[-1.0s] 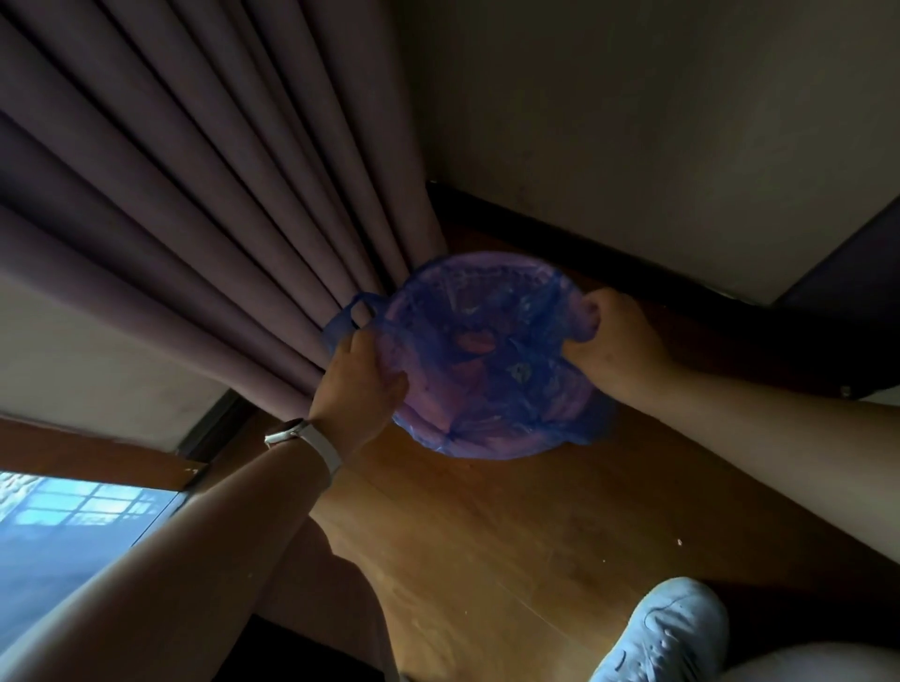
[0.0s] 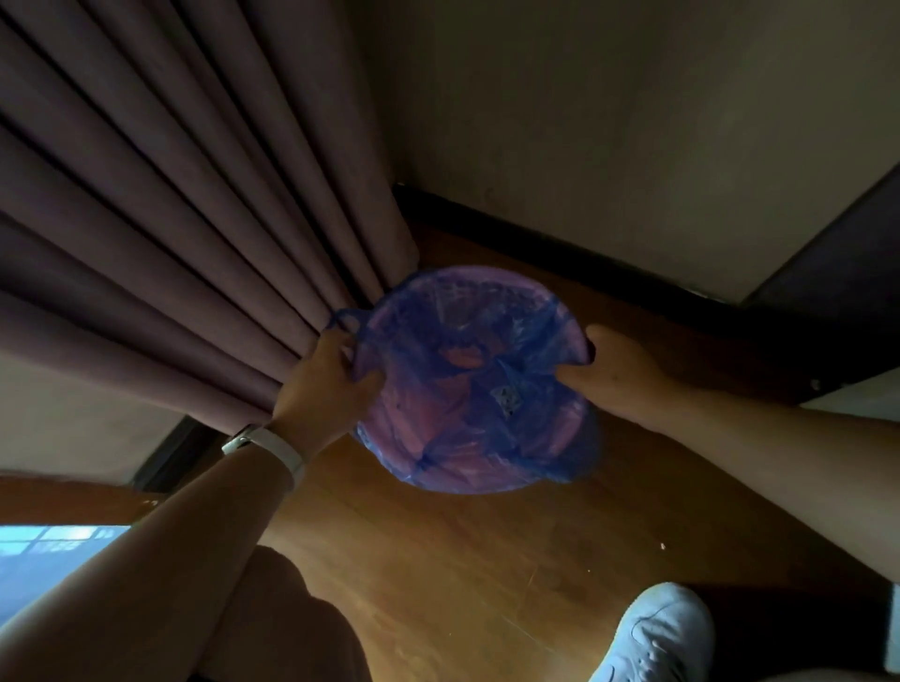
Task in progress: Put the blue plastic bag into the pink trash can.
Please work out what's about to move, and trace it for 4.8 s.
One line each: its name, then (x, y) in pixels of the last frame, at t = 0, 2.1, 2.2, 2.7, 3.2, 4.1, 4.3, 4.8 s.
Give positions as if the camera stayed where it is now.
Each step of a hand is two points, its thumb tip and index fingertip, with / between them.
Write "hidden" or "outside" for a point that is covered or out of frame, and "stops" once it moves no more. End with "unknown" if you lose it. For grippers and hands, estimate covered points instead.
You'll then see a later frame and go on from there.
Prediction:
blue plastic bag: (481, 382) (473, 384) (465, 369) (442, 390) (450, 387) (452, 417) (454, 418) (466, 377)
pink trash can: (471, 380) (457, 409) (457, 405) (455, 404) (459, 401) (462, 415) (462, 417) (476, 388)
left hand: (378, 368)/(358, 346) (504, 444)/(494, 416) (508, 434)/(500, 385) (498, 468)/(495, 460) (503, 442)/(506, 429) (472, 544)/(484, 519) (469, 536)/(480, 510) (428, 470)/(443, 453)
right hand: (552, 368)/(566, 359) (552, 406)/(549, 393) (550, 402)/(549, 391) (552, 403)/(551, 394) (559, 389)/(565, 382) (553, 493)/(548, 487) (556, 494)/(544, 479) (552, 443)/(535, 433)

